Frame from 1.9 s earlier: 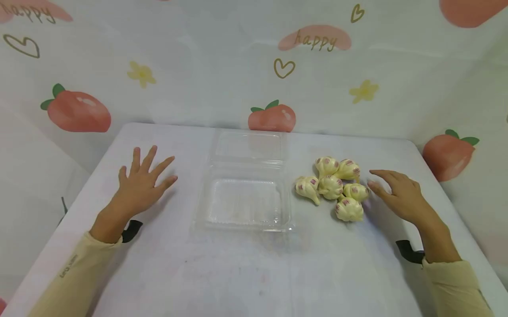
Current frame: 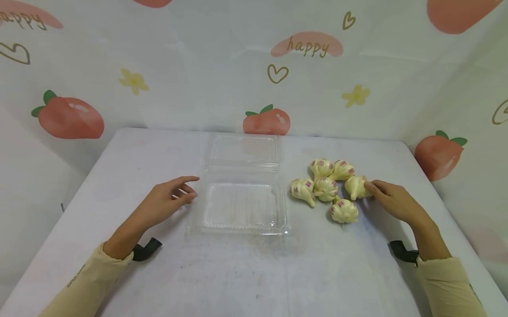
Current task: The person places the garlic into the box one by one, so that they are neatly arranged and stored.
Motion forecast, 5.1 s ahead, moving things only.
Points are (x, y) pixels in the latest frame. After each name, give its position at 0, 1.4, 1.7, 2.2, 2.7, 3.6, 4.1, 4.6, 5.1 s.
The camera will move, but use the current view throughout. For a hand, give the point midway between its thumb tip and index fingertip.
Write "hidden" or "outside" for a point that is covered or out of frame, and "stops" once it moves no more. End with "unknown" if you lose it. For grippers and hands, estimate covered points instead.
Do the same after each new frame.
white garlic bulb with purple marks: (357, 187) (362, 196) (362, 199) (360, 197) (360, 197) (367, 187) (369, 185) (361, 179) (348, 178)
right hand: (365, 189) (358, 195) (361, 201) (361, 200) (361, 200) (372, 192) (375, 189) (366, 184) (354, 184)

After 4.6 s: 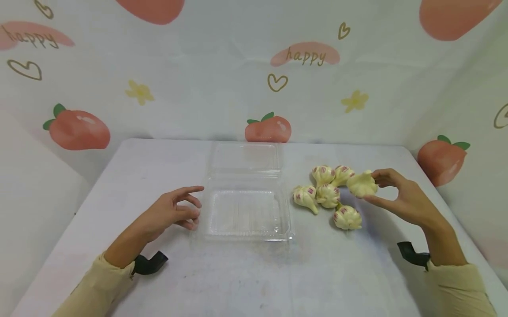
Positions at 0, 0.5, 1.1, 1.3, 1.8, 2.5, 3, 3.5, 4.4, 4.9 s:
white garlic bulb with purple marks: (363, 184) (350, 183) (330, 180) (322, 179) (301, 177) (261, 176) (243, 179) (230, 183) (221, 187) (221, 193)
right hand: (368, 190) (356, 189) (336, 183) (327, 183) (306, 180) (262, 181) (244, 184) (229, 187) (219, 191) (219, 197)

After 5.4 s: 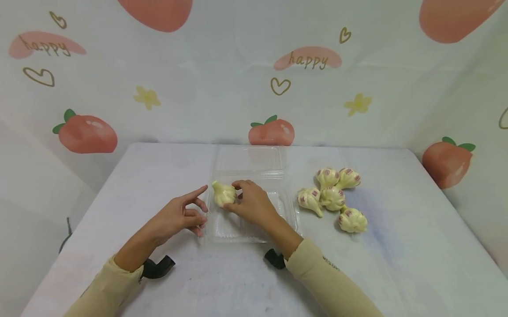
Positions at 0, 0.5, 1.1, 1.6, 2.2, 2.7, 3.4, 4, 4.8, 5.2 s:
white garlic bulb with purple marks: (352, 221) (352, 221) (352, 221) (352, 221) (354, 224) (353, 223) (352, 218) (349, 215) (342, 203) (337, 196)
right hand: (224, 197) (235, 192) (298, 192) (346, 198) (356, 221) (354, 226) (355, 221) (351, 218) (346, 206) (343, 199)

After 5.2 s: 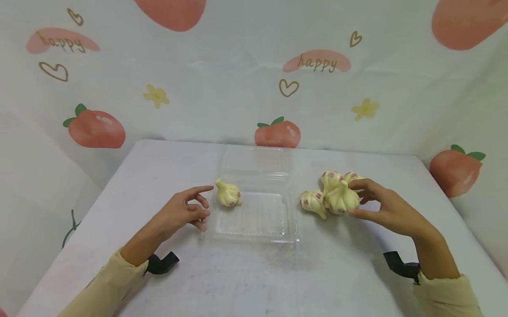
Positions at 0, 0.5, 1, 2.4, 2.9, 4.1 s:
white garlic bulb with purple marks: (342, 199) (342, 194) (339, 186) (307, 184) (294, 186) (268, 191)
right hand: (348, 203) (347, 197) (345, 190) (310, 188) (297, 190) (269, 194)

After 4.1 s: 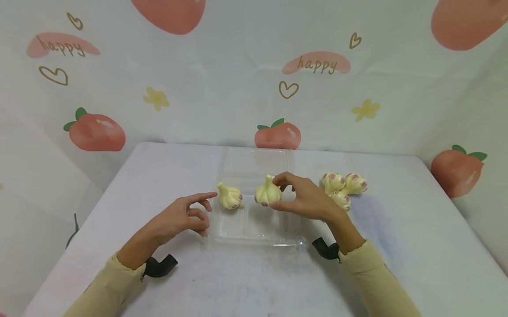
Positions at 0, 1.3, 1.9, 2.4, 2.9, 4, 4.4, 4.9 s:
white garlic bulb with purple marks: (268, 193) (257, 197) stops
right hand: (270, 197) (257, 200) (255, 200) (256, 201) (254, 201) (319, 205) (322, 210) (320, 221)

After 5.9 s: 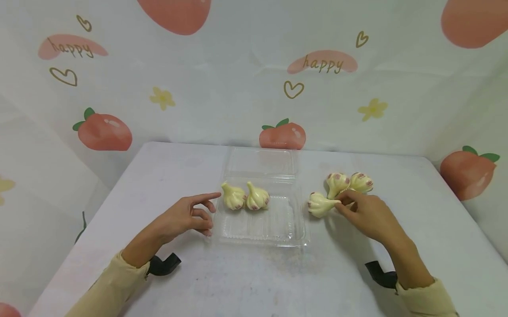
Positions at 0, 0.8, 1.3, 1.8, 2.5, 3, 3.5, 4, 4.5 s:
white garlic bulb with purple marks: (320, 205) (320, 211) (319, 210) (318, 210) (318, 210) (318, 208) (321, 206) (332, 199) (338, 195)
right hand: (335, 206) (321, 209) (315, 212) (317, 213) (318, 212) (319, 211) (322, 209) (332, 200) (339, 199)

